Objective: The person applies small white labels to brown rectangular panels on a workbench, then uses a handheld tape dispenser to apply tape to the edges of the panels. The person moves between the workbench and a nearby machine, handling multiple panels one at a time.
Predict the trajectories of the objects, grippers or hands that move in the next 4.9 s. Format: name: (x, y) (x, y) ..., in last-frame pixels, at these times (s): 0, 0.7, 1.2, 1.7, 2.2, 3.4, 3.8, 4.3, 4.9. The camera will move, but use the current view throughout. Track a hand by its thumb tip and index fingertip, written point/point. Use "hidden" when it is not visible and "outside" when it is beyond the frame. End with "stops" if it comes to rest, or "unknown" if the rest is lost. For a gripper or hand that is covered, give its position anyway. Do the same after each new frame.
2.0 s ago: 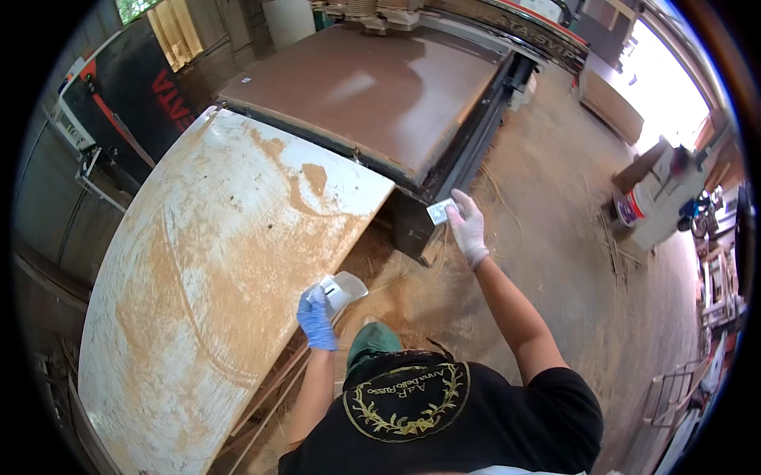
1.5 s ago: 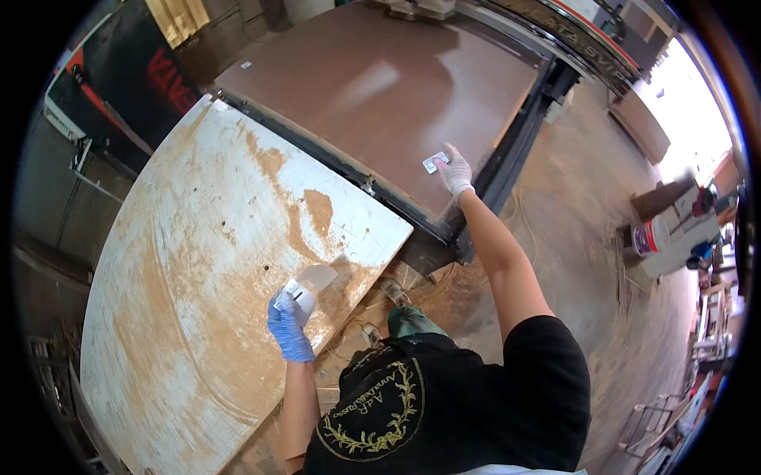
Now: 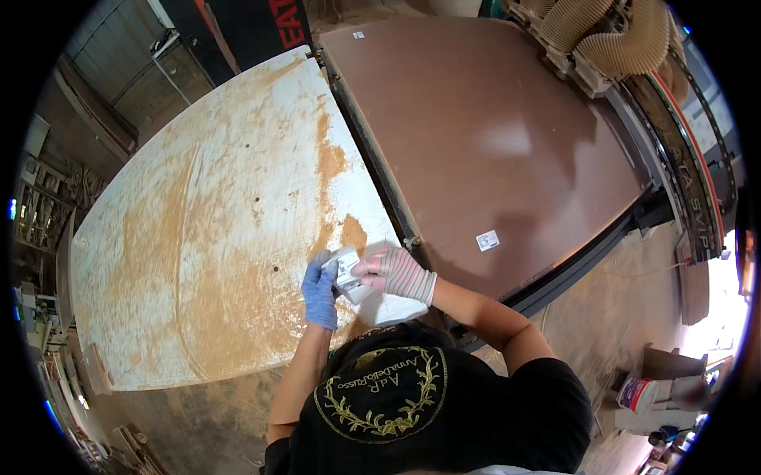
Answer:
white label backing strip: (357, 279) (324, 265) (313, 277) (306, 292) (298, 301) (404, 413) (496, 443) (536, 454) (581, 445)
small white label: (347, 272) (429, 138) (421, 137) (422, 136) (418, 133) (423, 127) stops
left hand: (331, 262)/(328, 253) (301, 266)/(298, 262) (292, 281)/(287, 275) (286, 298)/(279, 294) (282, 310)/(272, 301) (389, 401)/(385, 376) (500, 429)/(504, 414) (533, 445)/(540, 430) (571, 451)/(573, 447)
right hand: (364, 283)/(356, 273) (430, 140)/(433, 132) (423, 138)/(426, 130) (431, 133)/(434, 123) (402, 160)/(417, 136) (414, 436)/(414, 424) (488, 463)/(489, 454) (535, 471)/(545, 460) (584, 450)/(588, 446)

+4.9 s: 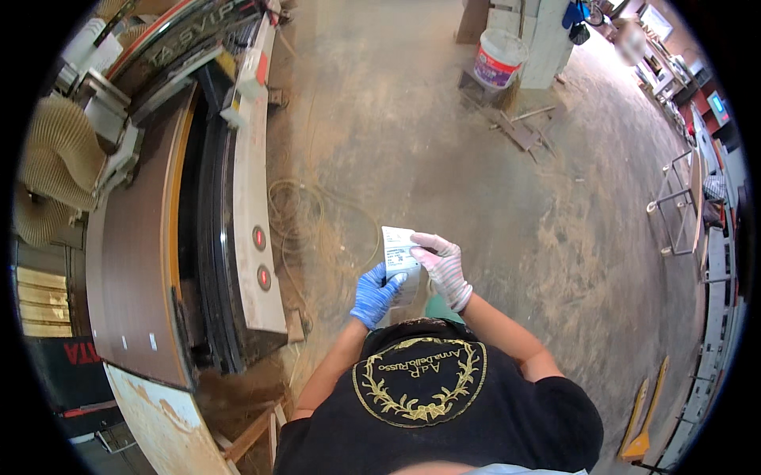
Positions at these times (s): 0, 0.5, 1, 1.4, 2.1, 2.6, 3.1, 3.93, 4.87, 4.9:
white label backing strip: (401, 254) (455, 126) (406, 36) outside outside outside (282, 4) (273, 14) outside outside
small white label: hidden hidden (426, 4) outside outside outside outside (208, 45) stops
left hand: (405, 276)/(404, 266) (453, 142)/(450, 140) (406, 31)/(405, 35) outside outside outside (281, 3)/(278, 6) (271, 13)/(272, 18) outside outside
right hand: (414, 250)/(412, 239) (467, 115)/(466, 114) (435, 10)/(434, 5) outside outside outside outside (210, 38)/(208, 44) outside outside

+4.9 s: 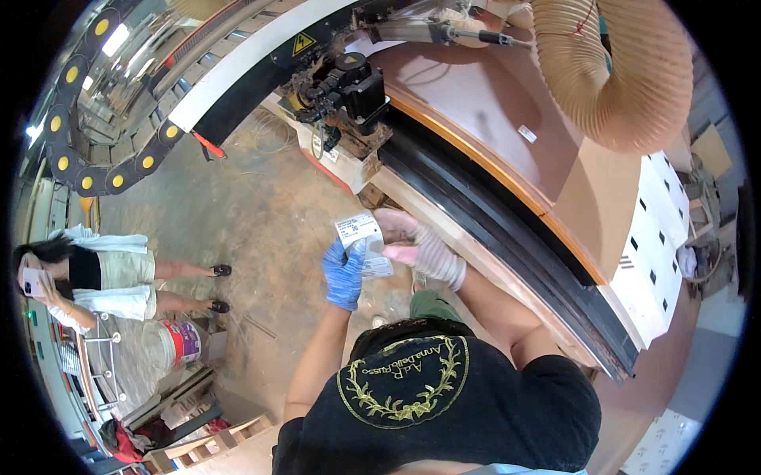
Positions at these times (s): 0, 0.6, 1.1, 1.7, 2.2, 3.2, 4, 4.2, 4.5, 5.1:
white label backing strip: (364, 243) (387, 212) (340, 243) (331, 203) (311, 262) (372, 248) (399, 199) (391, 178) (387, 155) (372, 238)
small white label: (356, 227) (397, 181) (446, 76) (452, 80) stops
left hand: (360, 243)/(358, 231) (379, 232)/(373, 226) (345, 243)/(338, 240) (305, 194)/(307, 189) (293, 246)/(299, 239) (362, 233)/(363, 225) (391, 190)/(382, 189) (383, 179)/(381, 183) (382, 152)/(377, 150) (367, 231)/(368, 218)
right hand: (385, 248)/(374, 219) (406, 188)/(398, 189) (428, 93)/(444, 79) (435, 137)/(430, 135) (338, 273)/(322, 246) (418, 244)/(416, 237) (518, 75)/(531, 69) (515, 85)/(524, 86) (501, 106)/(495, 104) (390, 251)/(380, 230)

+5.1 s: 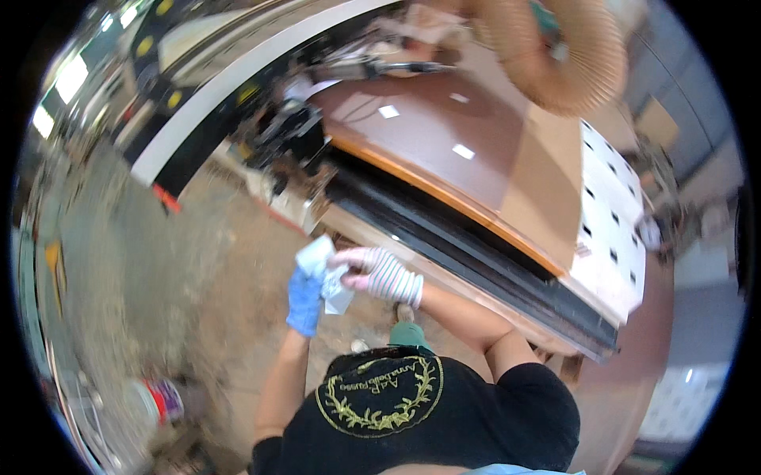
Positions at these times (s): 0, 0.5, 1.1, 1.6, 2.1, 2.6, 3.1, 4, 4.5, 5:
white label backing strip: (326, 272) (362, 267) (390, 256) (400, 240) (340, 306) (244, 370) (147, 340) hidden hidden hidden
left hand: (321, 266)/(320, 254) (345, 247)/(350, 246) (376, 248)/(368, 251) (389, 241)/(384, 245) (321, 311)/(309, 306) (262, 392)/(257, 390) (142, 336)/(145, 327) (118, 384)/(122, 382) (128, 330)/(133, 332) (107, 260)/(110, 266)
right hand: (344, 281)/(332, 262) (404, 267)/(404, 262) (509, 119)/(514, 118) (505, 122)/(515, 113) (371, 303)/(346, 295) (226, 367)/(223, 365) (145, 336)/(140, 332) (153, 267)/(162, 263) (174, 267)/(181, 266) (124, 199)/(130, 199)

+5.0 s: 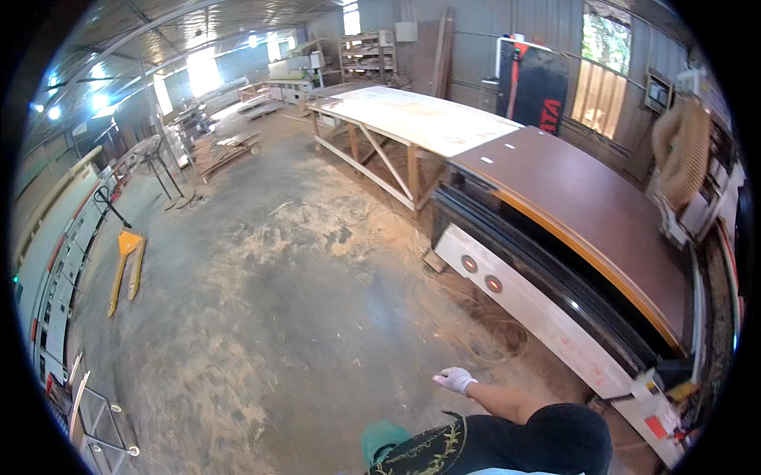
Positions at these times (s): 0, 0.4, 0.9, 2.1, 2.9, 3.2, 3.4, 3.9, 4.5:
brown notched panel: hidden hidden (330, 99) (330, 99) (324, 101) (326, 103) (326, 95) (335, 93) (355, 114)
left hand: (337, 449)/(330, 450) (287, 372)/(278, 376) (291, 261)/(287, 265) (279, 178)/(278, 180) (285, 134)/(284, 136) (290, 132)/(289, 134) (300, 119)/(299, 122) (321, 111)/(324, 108) (332, 111)/(337, 107)
right hand: (437, 380)/(442, 378) (417, 329)/(422, 331) (393, 247)/(400, 251) (320, 124)/(325, 125) (322, 110)/(332, 108) (332, 109)/(334, 112) (331, 102)/(330, 103) (343, 89)/(345, 91) (352, 113)/(351, 114)

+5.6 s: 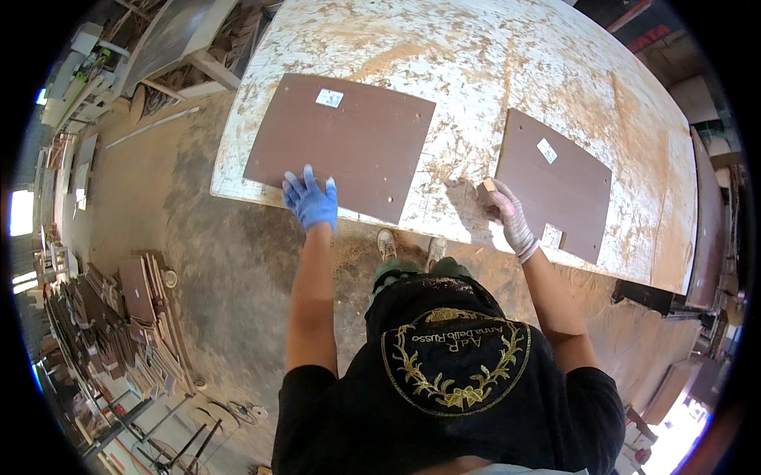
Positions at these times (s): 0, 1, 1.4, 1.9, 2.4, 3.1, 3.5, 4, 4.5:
brown notched panel: (342, 145) (340, 126) (351, 124) (350, 130) (350, 130) (332, 134) (324, 126) (323, 127) (282, 104)
small brown cutout piece: (487, 194) (544, 233) (543, 231) (549, 234) (555, 236) (555, 236) (555, 236) (555, 236) hidden
small brown cutout piece: (297, 190) (306, 167) (315, 172) stops
left hand: (331, 180)/(304, 166) (328, 162)/(312, 142) (390, 178)/(374, 156) (520, 258)/(536, 234) (532, 263)/(545, 234) (267, 284)/(246, 271) (269, 225)/(262, 201) (206, 198)/(200, 182) (165, 159)/(165, 150)
right hand: (496, 191)/(487, 182) (530, 237)/(551, 228) (536, 243)/(557, 232) (558, 225)/(574, 213) (641, 274)/(648, 283) (330, 188)/(334, 148) (358, 178)/(386, 151) (349, 155)/(388, 146) (161, 129)/(168, 129)

